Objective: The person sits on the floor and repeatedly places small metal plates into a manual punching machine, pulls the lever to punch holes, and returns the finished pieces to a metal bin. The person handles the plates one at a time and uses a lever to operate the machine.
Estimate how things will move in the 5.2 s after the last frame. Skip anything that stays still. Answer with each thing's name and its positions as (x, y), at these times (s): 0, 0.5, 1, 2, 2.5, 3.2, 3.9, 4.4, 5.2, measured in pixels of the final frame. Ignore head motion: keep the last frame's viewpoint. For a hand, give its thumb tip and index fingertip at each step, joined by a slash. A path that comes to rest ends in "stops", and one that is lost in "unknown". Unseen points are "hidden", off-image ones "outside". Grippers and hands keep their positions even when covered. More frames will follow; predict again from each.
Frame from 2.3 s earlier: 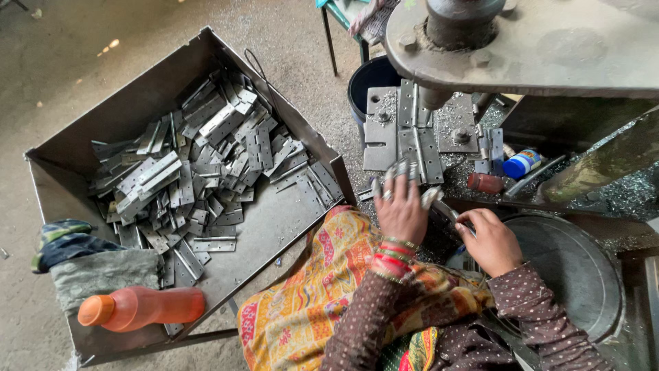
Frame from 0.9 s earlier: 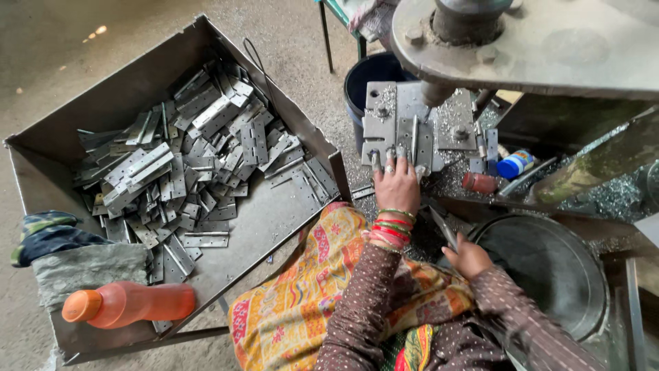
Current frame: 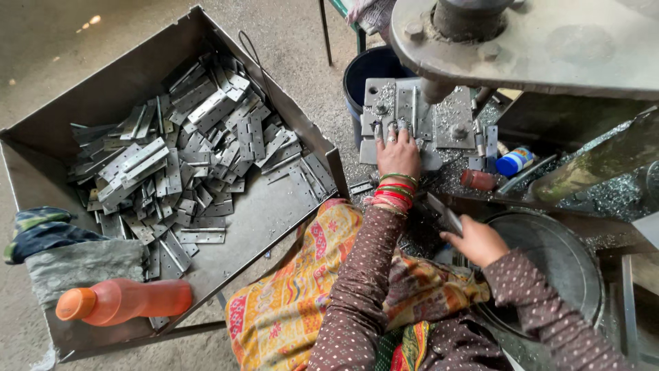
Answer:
steel hinge plate: (414, 113) (414, 107) (411, 101) (374, 143) (411, 154) (415, 135) (413, 137) (411, 123) (413, 110)
left hand: (411, 146)/(408, 138) (408, 148)/(406, 142) (404, 137)/(402, 131) (405, 155)/(403, 144) (428, 178)/(407, 156) (419, 162)/(408, 150) (412, 165)/(406, 154) (409, 150)/(405, 141) (409, 151)/(409, 147)
right hand: (441, 237)/(461, 232) (439, 235)/(462, 230) (437, 246)/(450, 235) (444, 225)/(455, 210) (445, 229)/(458, 211) (440, 244)/(455, 229) (435, 241)/(450, 230) (436, 242)/(449, 236) (437, 243)/(453, 236)

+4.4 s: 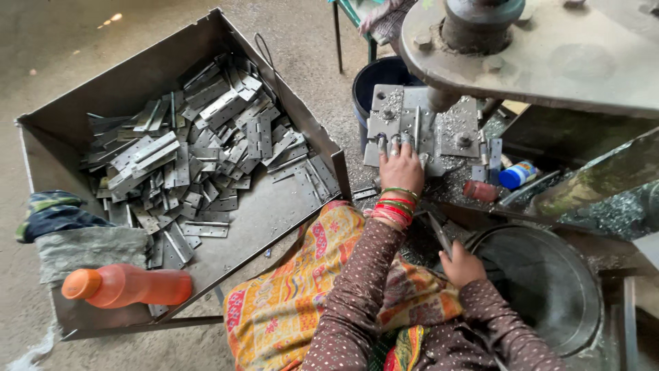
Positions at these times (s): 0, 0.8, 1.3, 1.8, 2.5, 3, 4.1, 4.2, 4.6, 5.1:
metal machine lever: (440, 233) (441, 233) (440, 235) (463, 217) (494, 214) (481, 223) (455, 211) (453, 211) (443, 213) (437, 219)
steel hinge plate: (417, 130) (420, 117) (421, 105) stops
steel hinge plate: (206, 226) (206, 226) (206, 226) (206, 226) (209, 223) (210, 221) (245, 233) (248, 234) (306, 200) (417, 150)
left hand: (414, 157)/(410, 148) (414, 158)/(414, 154) (411, 142)/(413, 138) (325, 225)/(312, 214) (253, 207)/(217, 209) (222, 213)/(215, 219) (235, 237)/(235, 219) (241, 234)/(242, 220) (300, 221)/(300, 209) (411, 179)/(416, 161)
right hand: (436, 250)/(449, 245) (437, 251)/(454, 246) (436, 250)/(451, 244) (462, 239)/(481, 234) (493, 236)/(512, 228) (482, 244)/(502, 239) (459, 233)/(476, 228) (457, 232)/(474, 227) (445, 234)/(462, 230) (436, 239)/(456, 234)

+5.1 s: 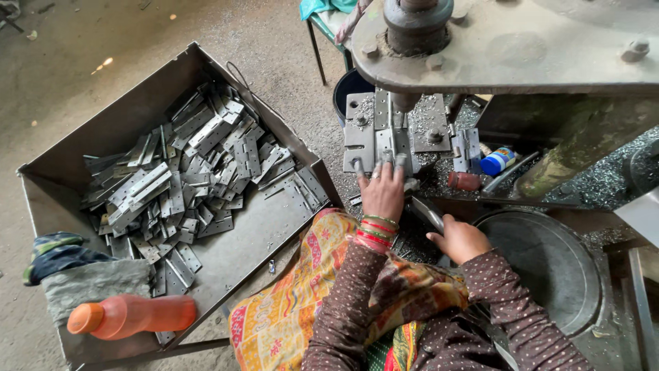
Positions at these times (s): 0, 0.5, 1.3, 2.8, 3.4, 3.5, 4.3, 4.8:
metal machine lever: (428, 214) (433, 216) (436, 230) (438, 226) (435, 232) (437, 227) (438, 221) (435, 219)
steel hinge plate: (393, 150) (394, 147) (394, 143) (396, 119) (393, 110) (392, 111) (389, 157) (380, 150)
left hand: (396, 179)/(399, 161) (397, 178)/(392, 168) (396, 174)/(394, 168) (397, 151)/(397, 147) (390, 139)/(391, 136) (390, 142)/(391, 138) (394, 156)/(376, 156) (400, 163)/(386, 143)
right hand: (430, 234)/(449, 227) (433, 237)/(454, 226) (434, 246)/(446, 236) (432, 245)/(449, 235) (429, 246)/(445, 238) (435, 241)/(451, 231) (450, 215)/(466, 203) (450, 217)/(461, 205)

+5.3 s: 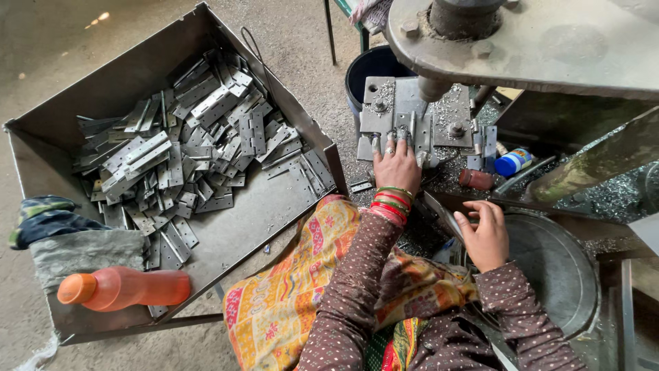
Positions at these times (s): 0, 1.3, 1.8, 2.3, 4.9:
steel hinge plate: (412, 135) (411, 120) (415, 108) (414, 104) hidden
left hand: (411, 159)/(405, 144) (408, 144)/(404, 134) (412, 138)/(408, 129) (413, 141)/(408, 138) (317, 190)/(314, 184)
right hand: (457, 214)/(467, 205) (433, 240)/(449, 237) (437, 236)/(456, 229) (440, 233)/(461, 228) unknown

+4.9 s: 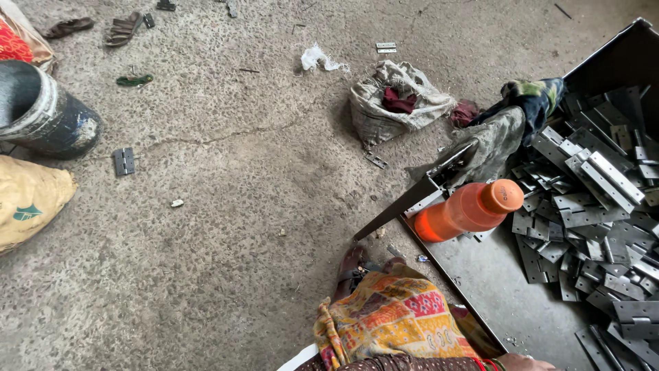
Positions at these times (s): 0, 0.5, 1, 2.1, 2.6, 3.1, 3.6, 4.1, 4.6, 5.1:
bent wire hook: hidden (576, 322) (571, 335) (587, 135) (540, 238) (548, 266) (578, 230) (529, 294) (574, 209) (525, 278)
left hand: outside/(550, 370) (557, 345)/(557, 357) (504, 359)/(521, 331) (597, 150)/(588, 145) (498, 268)/(503, 263) (507, 284)/(513, 262) (523, 248)/(535, 235) (468, 296)/(483, 280) (542, 222)/(556, 207) (460, 290)/(474, 273)

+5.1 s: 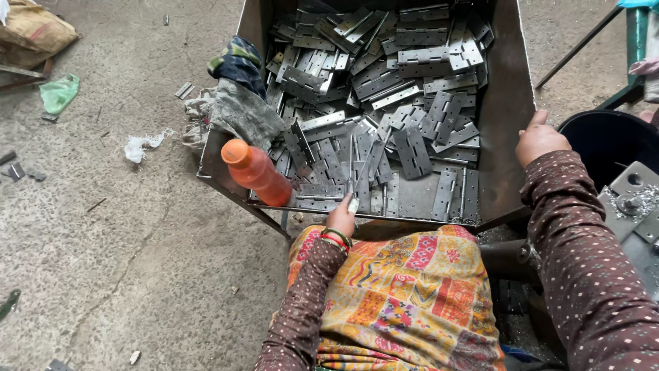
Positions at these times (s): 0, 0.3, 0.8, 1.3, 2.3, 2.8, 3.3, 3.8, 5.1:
bent wire hook: (358, 163) (388, 187) (336, 122) (345, 173) (376, 167) (456, 130) (440, 182) (397, 125) (512, 95)
left hand: (353, 205)/(353, 185) (369, 243)/(373, 222) (333, 159)/(334, 140) (344, 211)/(344, 190) (371, 206)/(372, 185) (434, 172)/(442, 155) (415, 228)/(422, 214) (385, 174)/(389, 155) (472, 125)/(478, 112)

